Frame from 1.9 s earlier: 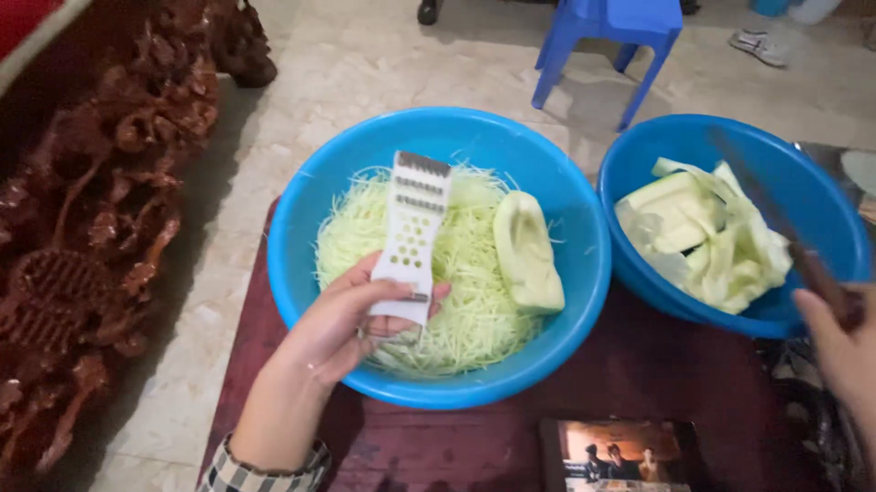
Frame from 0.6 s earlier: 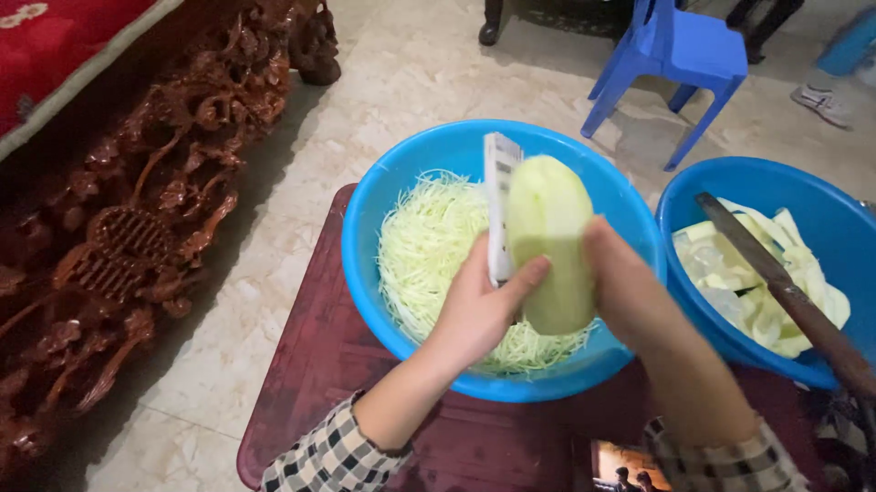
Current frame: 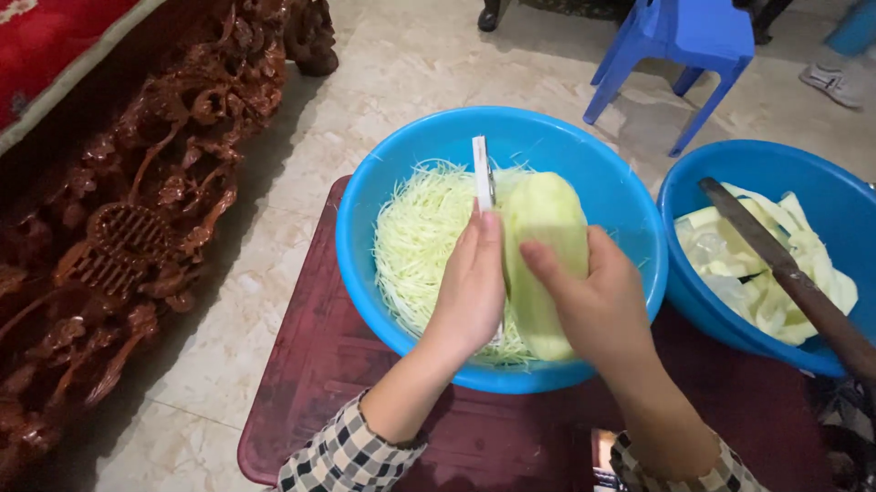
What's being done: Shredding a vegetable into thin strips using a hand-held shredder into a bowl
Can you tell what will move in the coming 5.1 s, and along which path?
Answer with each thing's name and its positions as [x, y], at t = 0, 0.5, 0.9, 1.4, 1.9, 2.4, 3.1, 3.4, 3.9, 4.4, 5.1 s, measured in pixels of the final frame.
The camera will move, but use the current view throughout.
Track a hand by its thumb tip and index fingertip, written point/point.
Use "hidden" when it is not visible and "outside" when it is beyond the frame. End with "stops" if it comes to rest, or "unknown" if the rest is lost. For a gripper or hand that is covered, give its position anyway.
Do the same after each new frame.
white hand-held shredder: [485, 198] [508, 262] [502, 251] [501, 253] [532, 262] [525, 212] [536, 212] [497, 172] [514, 186] [472, 162] [506, 210]
peeled green papaya half: [546, 262] [553, 222] [612, 127] [548, 209] [689, 106] [580, 183] [583, 169] [597, 162] [565, 137] [522, 212] [549, 185]
left hand: [484, 204]/[494, 205] [522, 212]/[536, 263] [490, 219]/[529, 251] [491, 210]/[524, 273] [522, 226]/[542, 292] [523, 208]/[552, 275] [546, 212]/[552, 259] [490, 177]/[519, 233] [516, 198]/[543, 254] [481, 161]/[509, 210] [505, 208]/[534, 247]
right hand: [529, 244]/[555, 258] [534, 181]/[556, 211] [606, 90]/[607, 116] [540, 165]/[551, 194] [712, 73]/[708, 79] [570, 134]/[584, 166] [574, 125]/[588, 157] [582, 133]/[592, 156] [558, 79]/[558, 114] [509, 171]/[531, 200] [532, 141]/[542, 174]

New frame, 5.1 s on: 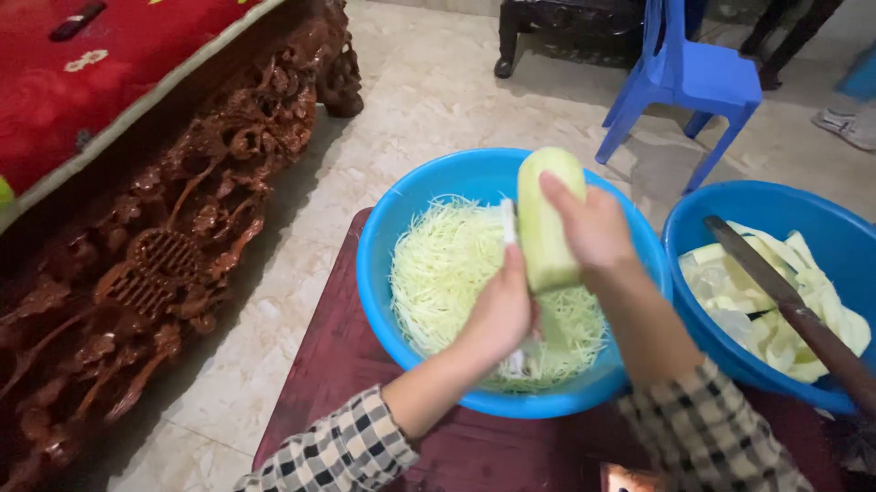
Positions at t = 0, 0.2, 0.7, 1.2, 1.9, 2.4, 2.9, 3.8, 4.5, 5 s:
white hand-held shredder: [511, 241] [514, 236] [479, 221] [519, 249] [484, 240] [572, 266] [500, 259] [484, 266] [474, 262] [465, 260]
peeled green papaya half: [550, 219] [556, 204] [545, 251] [555, 200] [582, 161] [577, 137] [597, 223] [568, 318] stops
left hand: [509, 239]/[537, 276] [516, 238]/[539, 288] [469, 204]/[502, 242] [520, 241]/[545, 288] [475, 216]/[512, 258] [569, 263]/[586, 312] [482, 219]/[532, 256] [479, 246]/[502, 275] [467, 242]/[504, 266] [461, 238]/[502, 261]
right hand: [535, 179]/[545, 209] [555, 154]/[554, 180] [515, 213]/[534, 241] [523, 162]/[544, 195] [563, 136]/[577, 151] [556, 99]/[572, 129] [567, 192]/[583, 216] [521, 233]/[517, 231] [515, 230]/[524, 207] [524, 253]/[533, 240]

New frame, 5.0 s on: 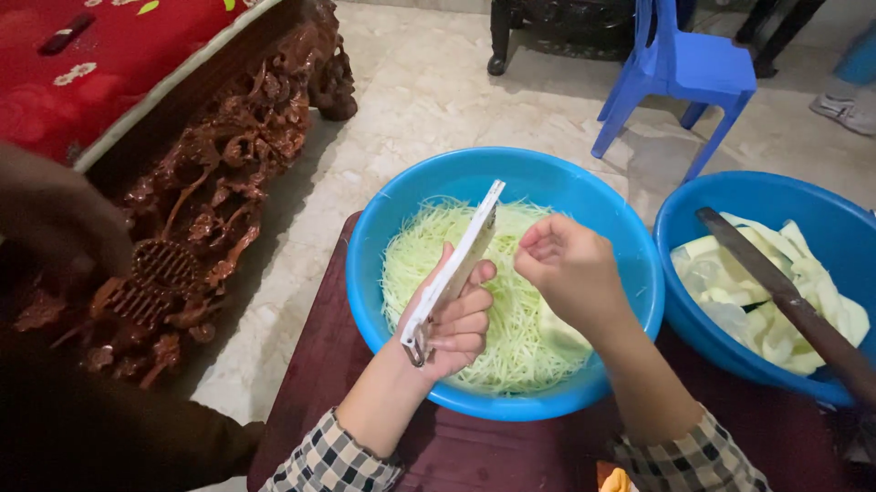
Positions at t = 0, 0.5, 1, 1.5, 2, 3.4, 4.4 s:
white hand-held shredder: [456, 271] [479, 269] [476, 287] [480, 279] [483, 253] [488, 210] [506, 222]
peeled green papaya half: [561, 327] [572, 299] [565, 285] [535, 294] [535, 320] [537, 240] [540, 194]
left hand: [452, 248]/[492, 271] [462, 250]/[501, 243] [478, 261]/[502, 277] [529, 295]/[511, 281] [479, 258]/[500, 287] [486, 206]/[500, 221] [512, 221]/[509, 252]
right hand: [516, 260]/[525, 247] [548, 277]/[602, 258] [584, 285]/[610, 245] [536, 302]/[524, 292] [526, 313]/[530, 302] [535, 218]/[559, 220] [535, 175]/[551, 172]

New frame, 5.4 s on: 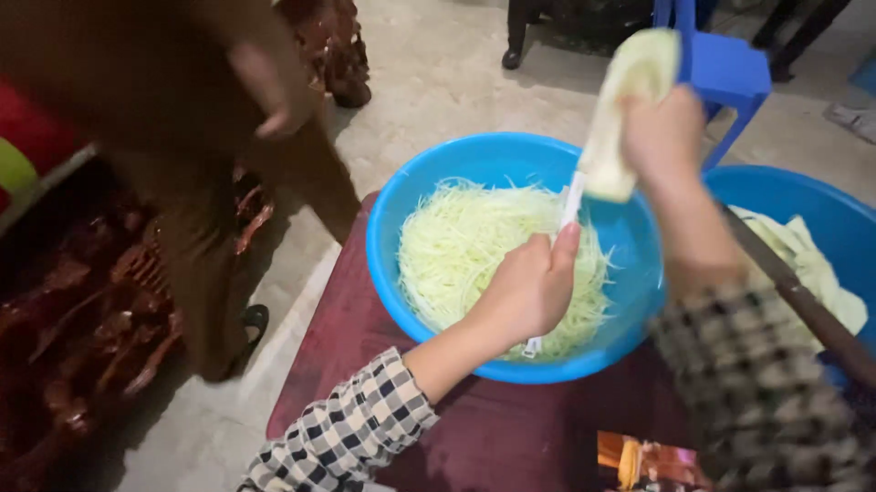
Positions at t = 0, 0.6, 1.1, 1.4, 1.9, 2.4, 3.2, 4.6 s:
white hand-held shredder: [568, 219] [590, 217] [541, 204] [542, 209] [527, 209] [496, 219] [491, 256] [468, 222]
peeled green papaya half: [624, 116] [634, 158] [582, 244] [573, 181] [595, 159] [586, 279] [609, 266] [609, 266]
left hand: [583, 223]/[560, 263] [598, 220]/[586, 259] [554, 201]/[546, 242] [550, 211]/[541, 249] [544, 208]/[543, 248] [484, 197]/[526, 211] [492, 212]/[494, 263] [462, 194]/[461, 238]
right hand: [631, 100]/[648, 105] [629, 139]/[649, 141] [575, 220]/[594, 222] [564, 164]/[577, 164] [590, 145]/[603, 148] [567, 261]/[593, 248] [508, 239]/[507, 237] [510, 238]/[529, 255]

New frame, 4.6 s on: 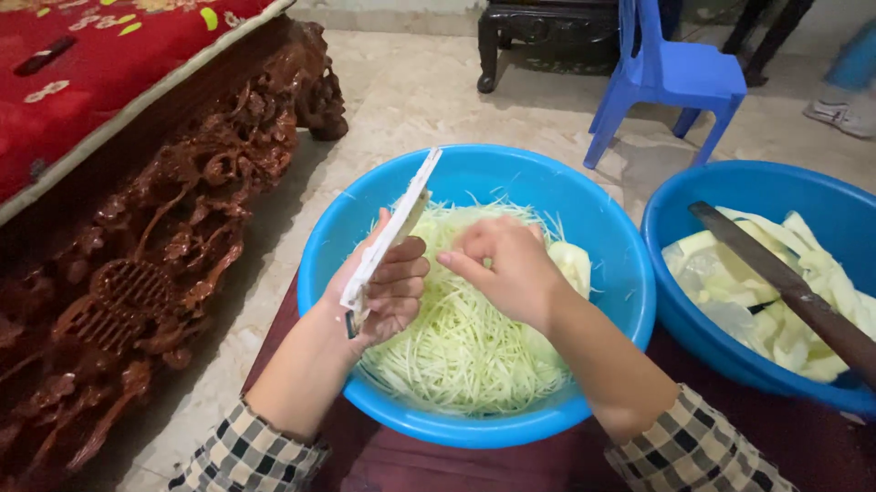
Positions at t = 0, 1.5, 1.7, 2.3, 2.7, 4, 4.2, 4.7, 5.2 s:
white hand-held shredder: [391, 239] [409, 260] [419, 246] [422, 224] [418, 209] [429, 214] [438, 216] [399, 204] [386, 212]
peeled green papaya half: [567, 280] [541, 311] [526, 296] [474, 270] [453, 281] [490, 235] [493, 241] [504, 273] [510, 329]
small papaya slice: hidden hidden hidden hidden hidden hidden hidden [427, 234] [446, 212]
left hand: [383, 207]/[383, 259] [412, 218]/[446, 249] [409, 204]/[447, 236] [391, 195]/[449, 211] [408, 203]/[439, 215] [461, 256]/[449, 227] [459, 261]/[454, 226] [427, 247]/[418, 217] [441, 227]/[420, 207]
right hand: [444, 256]/[470, 274] [534, 269]/[566, 242] [513, 277]/[564, 251] [464, 189]/[487, 192] [446, 205]/[474, 217] [496, 157]/[509, 168] [494, 169]/[510, 181] [477, 217]/[495, 225] [452, 218]/[460, 210]

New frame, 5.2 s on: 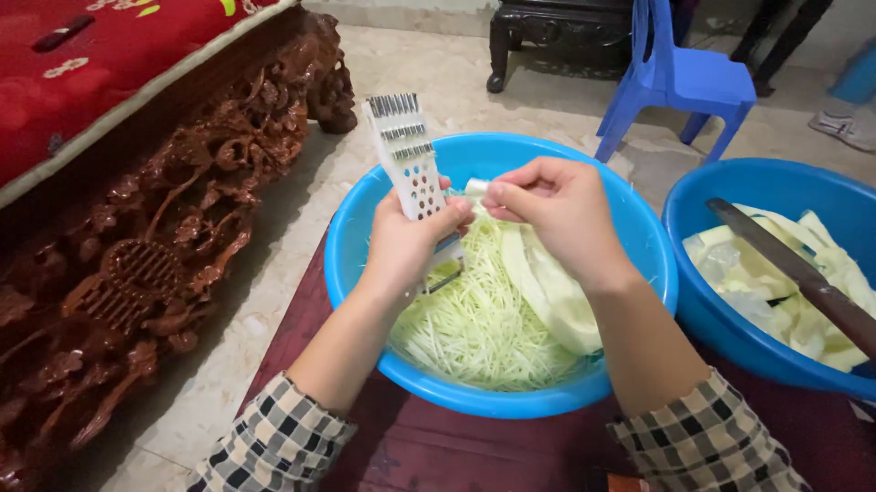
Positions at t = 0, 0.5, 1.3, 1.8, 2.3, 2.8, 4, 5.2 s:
white hand-held shredder: [418, 189] [447, 200] [434, 192] [383, 181] [421, 194] [414, 199] [378, 187] [348, 180]
small papaya slice: [478, 190] [467, 211] [454, 222] [439, 262] [440, 228] [438, 231] [444, 245] hidden
left hand: [472, 204]/[450, 186] [427, 169]/[477, 210] [417, 167]/[460, 198] [350, 163]/[411, 181] [407, 173]/[452, 206] [390, 177]/[431, 198] [348, 167]/[409, 184] [322, 174]/[374, 168]
right hand: [485, 195]/[491, 188] [470, 224]/[473, 207] [457, 232]/[455, 211] [444, 264]/[439, 249] [446, 233]/[446, 224] [437, 245]/[439, 234] [448, 244]/[449, 234] [434, 290]/[432, 289]

